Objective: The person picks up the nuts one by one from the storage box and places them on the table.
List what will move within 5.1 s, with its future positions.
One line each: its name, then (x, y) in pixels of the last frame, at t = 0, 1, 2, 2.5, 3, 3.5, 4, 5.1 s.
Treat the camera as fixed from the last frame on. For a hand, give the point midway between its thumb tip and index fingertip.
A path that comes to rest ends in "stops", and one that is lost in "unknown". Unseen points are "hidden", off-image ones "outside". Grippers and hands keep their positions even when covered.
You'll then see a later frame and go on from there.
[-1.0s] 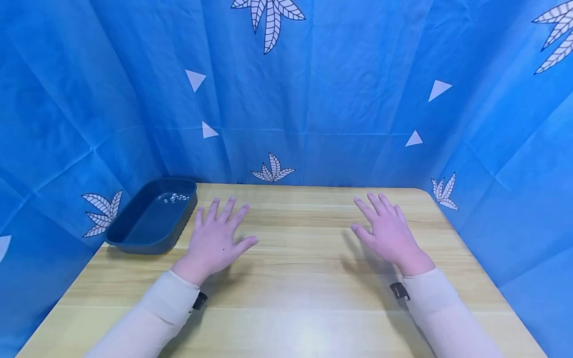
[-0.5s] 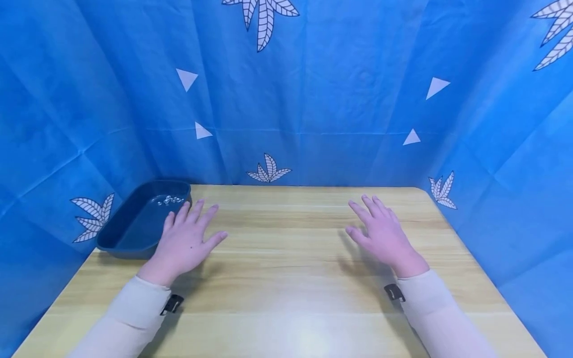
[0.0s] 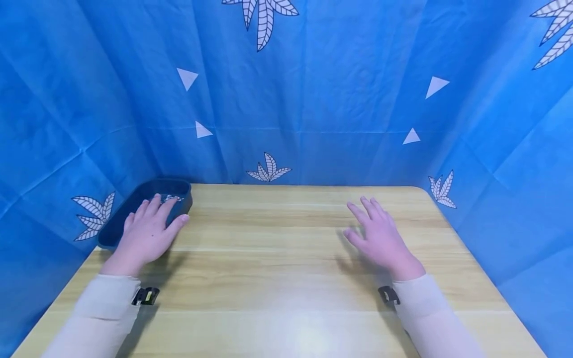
dark blue storage box: (144, 214) (144, 214) (162, 219) (167, 221) (172, 223) (183, 225) (200, 229) (245, 238)
small silver nut: (160, 203) (160, 203) (162, 206) (169, 207) (175, 208) (186, 210) (204, 213) (241, 220)
left hand: (177, 206) (132, 208) (124, 214) unknown

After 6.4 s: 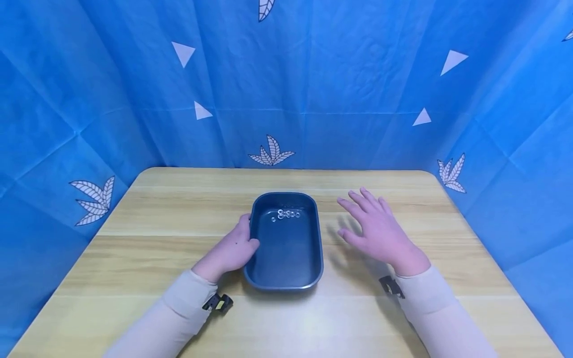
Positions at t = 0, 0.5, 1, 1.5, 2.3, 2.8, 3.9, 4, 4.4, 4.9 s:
dark blue storage box: (285, 242) (293, 248) (296, 249) stops
small silver nut: (273, 219) (280, 225) stops
small silver nut: (280, 216) (287, 221) (289, 222) (289, 222) (290, 222) (290, 223) hidden hidden hidden hidden
left hand: (251, 225) (257, 229) (258, 231) (260, 231) (262, 223) stops
right hand: (336, 216) (332, 219) (330, 221) (321, 213) (294, 204) (275, 197) (274, 218) (276, 220) (279, 225) (278, 225)

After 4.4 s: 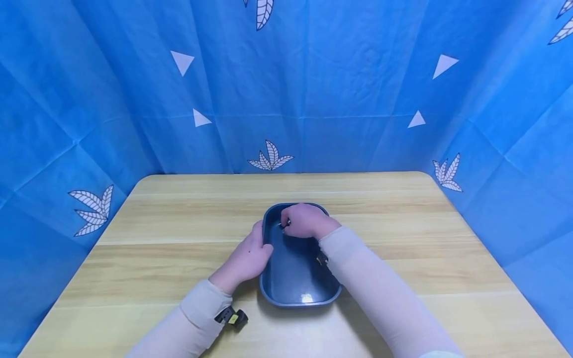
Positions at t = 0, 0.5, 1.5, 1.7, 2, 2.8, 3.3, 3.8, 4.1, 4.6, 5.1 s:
small silver nut: (284, 231) (284, 230) (284, 233) (284, 233) (284, 233) (286, 234) (287, 232) (290, 225) (288, 222) (291, 218) (302, 213)
right hand: (280, 229) (279, 229) (280, 231) (281, 233) (281, 234) (284, 234) (286, 232) (289, 225) (288, 224) (291, 220) (301, 213)

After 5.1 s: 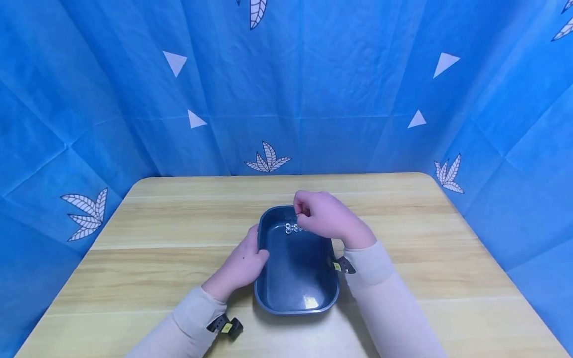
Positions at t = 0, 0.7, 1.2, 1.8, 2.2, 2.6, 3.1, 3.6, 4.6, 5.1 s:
small silver nut: (298, 217) (310, 209) (324, 204) (340, 206) (342, 210) (340, 214) (340, 218) (335, 223) stops
right hand: (297, 216) (309, 209) (323, 204) (338, 206) (342, 211) (342, 215) (340, 220) (335, 225) stops

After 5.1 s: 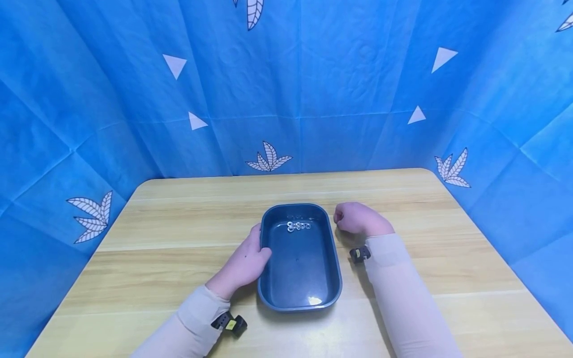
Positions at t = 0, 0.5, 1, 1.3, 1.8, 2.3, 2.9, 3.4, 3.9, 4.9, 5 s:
right hand: (337, 224) (333, 221) (335, 217) (335, 213) (333, 209) (326, 208) (319, 209) (312, 213) (304, 215) (287, 217) (287, 217)

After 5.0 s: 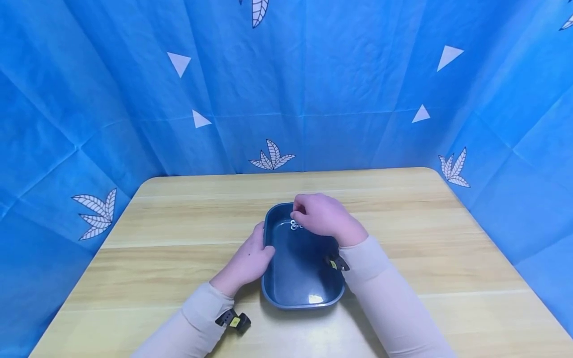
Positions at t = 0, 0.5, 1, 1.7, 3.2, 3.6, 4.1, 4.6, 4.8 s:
right hand: (290, 216) (290, 218) (291, 224) (292, 232) (297, 238) (301, 237) (300, 241) (297, 240) (296, 238)

